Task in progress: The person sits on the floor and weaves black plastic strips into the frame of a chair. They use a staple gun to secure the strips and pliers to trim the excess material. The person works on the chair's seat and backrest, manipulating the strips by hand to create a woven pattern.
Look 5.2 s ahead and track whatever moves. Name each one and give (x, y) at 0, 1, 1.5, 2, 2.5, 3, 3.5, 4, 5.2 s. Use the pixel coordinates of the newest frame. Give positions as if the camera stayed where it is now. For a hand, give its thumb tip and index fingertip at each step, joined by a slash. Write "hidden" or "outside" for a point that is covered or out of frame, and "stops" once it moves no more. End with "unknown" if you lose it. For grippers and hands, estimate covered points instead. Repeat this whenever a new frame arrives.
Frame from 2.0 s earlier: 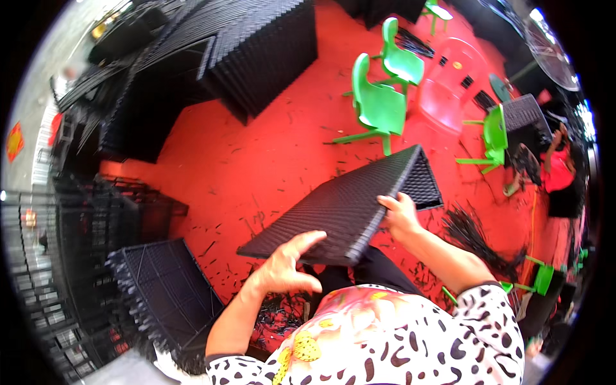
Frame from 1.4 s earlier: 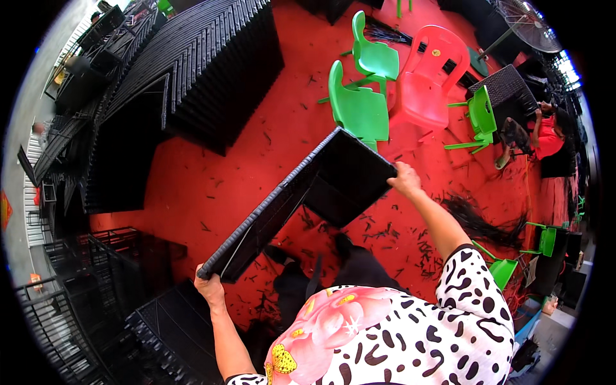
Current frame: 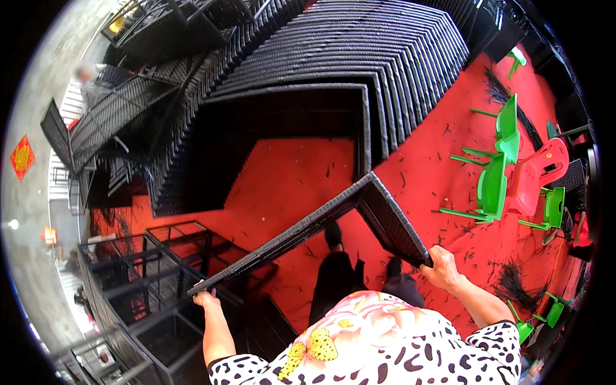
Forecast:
black woven L-shaped panel with trimmed edges: (327, 221) (312, 130) (312, 130) (312, 130) (312, 130) (312, 130) hidden hidden hidden
left hand: (196, 286)/(196, 284) (284, 250)/(285, 245) (268, 205)/(265, 203) (326, 122)/(327, 115) (327, 86)/(331, 77) (376, 166)/(380, 158) (371, 192)/(378, 188) (402, 282)/(406, 280) (362, 343)/(368, 343)
right hand: (425, 266)/(432, 262) (380, 213)/(387, 205) (363, 291)/(369, 287) (338, 251)/(344, 250) (296, 280)/(299, 282) (270, 314)/(271, 312) (244, 341)/(240, 340) (239, 337)/(230, 333) (272, 318)/(266, 310)

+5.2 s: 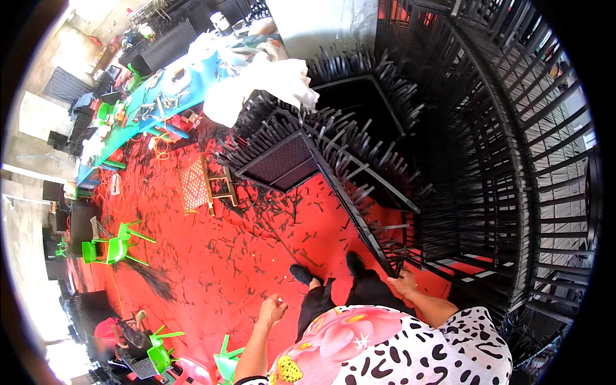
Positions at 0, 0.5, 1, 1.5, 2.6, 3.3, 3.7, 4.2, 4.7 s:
black woven L-shaped panel with loose strip ends: (327, 183) (321, 187) (326, 177) (321, 169) (223, 213) (154, 244) (131, 241) (114, 246) (116, 250)
left hand: (287, 304)/(280, 301) (243, 292)/(238, 291) (232, 205)/(226, 195) (245, 186)/(240, 179) (185, 269)/(180, 268) (138, 292)/(140, 294) (116, 286)/(115, 286) (104, 289)/(102, 289) (109, 296)/(108, 296)
right hand: (388, 280)/(396, 276) (385, 244)/(397, 224) (357, 216)/(378, 199) (363, 230)/(373, 230) (280, 254)/(284, 254) (161, 245)/(165, 240) (134, 238)/(136, 233) (106, 240)/(107, 237) (100, 231)/(102, 230)

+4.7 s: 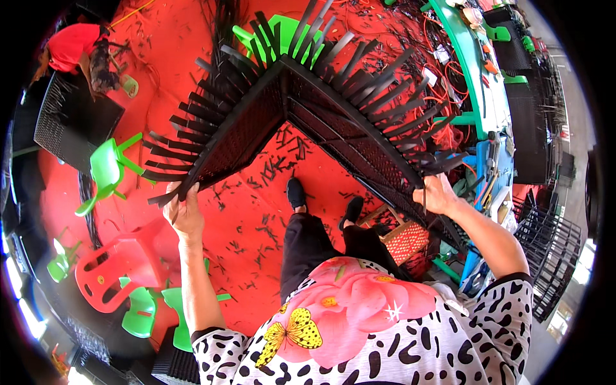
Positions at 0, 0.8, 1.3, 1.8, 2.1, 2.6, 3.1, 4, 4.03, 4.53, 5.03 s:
black woven L-shaped panel with loose strip ends: (318, 120) (388, 139) (400, 136) (400, 172) (392, 168) (362, 148) (370, 155) (381, 177) (381, 176) (384, 175) (392, 174)
left hand: (192, 185)/(184, 178) (335, 225)/(332, 226) (317, 184)/(305, 196) (314, 191)/(294, 205) (333, 198)/(300, 216) (314, 211)/(301, 206) (283, 209)/(275, 206) (299, 188)/(288, 175) (300, 186)/(288, 170) (299, 150)/(296, 137) (308, 170)/(301, 157)
right hand: (419, 194)/(414, 179) (438, 150)/(436, 147) (423, 111)/(422, 106) (443, 138)/(448, 127) (436, 157)/(439, 148) (432, 151)/(431, 145) (442, 121)/(440, 112) (460, 101)/(461, 92) (459, 102)/(461, 93) (446, 129)/(451, 119) (438, 141)/(437, 131)

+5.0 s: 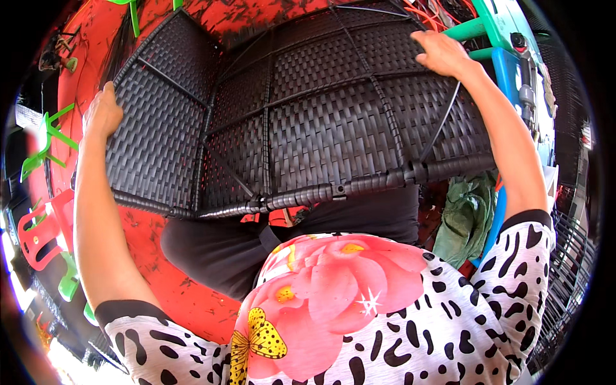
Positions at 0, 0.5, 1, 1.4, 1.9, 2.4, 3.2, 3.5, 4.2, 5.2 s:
black woven L-shaped panel with loose strip ends: (284, 111) (284, 110) (288, 102) (272, 111) (265, 112) (266, 111) (269, 107) (269, 107) (285, 102) (297, 93)
left hand: (111, 103)/(109, 87) (227, 198)/(215, 181) (241, 205)/(231, 191) (243, 203)/(233, 188) (260, 183)/(265, 175) (273, 178)/(269, 177) (269, 181)/(267, 180) (272, 185)/(267, 181) (273, 195)/(270, 180) (340, 159)/(341, 146)
right hand: (419, 55)/(413, 37) (410, 153)/(409, 120) (422, 156)/(425, 127) (423, 151)/(427, 125) (426, 149)/(428, 122) (423, 150)/(425, 121) (423, 151)/(423, 120) (423, 150)/(423, 119) (423, 150)/(421, 121) (413, 153)/(408, 133)

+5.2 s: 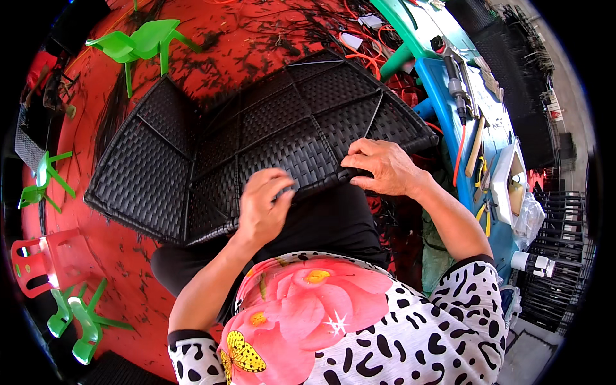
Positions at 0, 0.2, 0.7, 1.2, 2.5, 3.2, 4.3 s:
black woven L-shaped panel with loose strip ends: (250, 144) (253, 145) (258, 143) (260, 143) (258, 140) (229, 156) (226, 154)
left hand: (288, 195)/(288, 184) (332, 175)/(333, 168) (337, 172)/(334, 168) (335, 175)/(334, 170) (335, 179)/(343, 164) (190, 218)/(180, 200) (105, 175)/(98, 179)
right hand: (355, 181)/(347, 164) (355, 181)/(348, 165) (353, 181)/(351, 166) (349, 183)/(349, 165) (355, 180)/(355, 158) (414, 95)/(418, 85) (386, 106)/(395, 97)

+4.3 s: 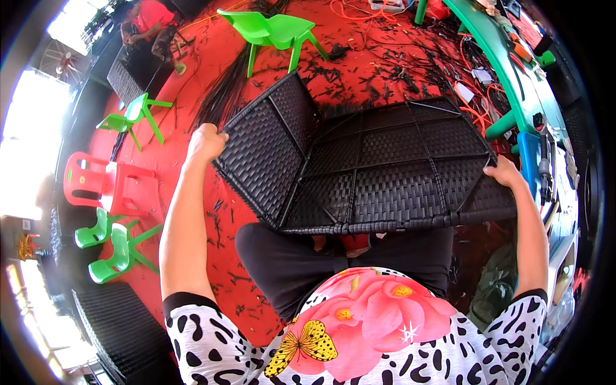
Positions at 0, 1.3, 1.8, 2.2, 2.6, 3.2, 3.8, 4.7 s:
black woven L-shaped panel with loose strip ends: (356, 166) (362, 91) (364, 67) (424, 57) (334, 9) (229, 143) (227, 142) (247, 79)
left hand: (227, 135)/(216, 135) (220, 264)/(204, 260) (238, 270)/(225, 267) (148, 260)/(133, 245) (130, 212)/(119, 201) (175, 273)/(177, 271) (246, 256)/(229, 252) (306, 177)/(291, 176)
right hand: (489, 171)/(498, 165) (517, 205)/(530, 196) (585, 146)/(578, 137) (587, 169)/(582, 160) (571, 106)/(564, 92) (346, 74)/(344, 72) (294, 135)/(300, 119) (247, 159)/(249, 137)

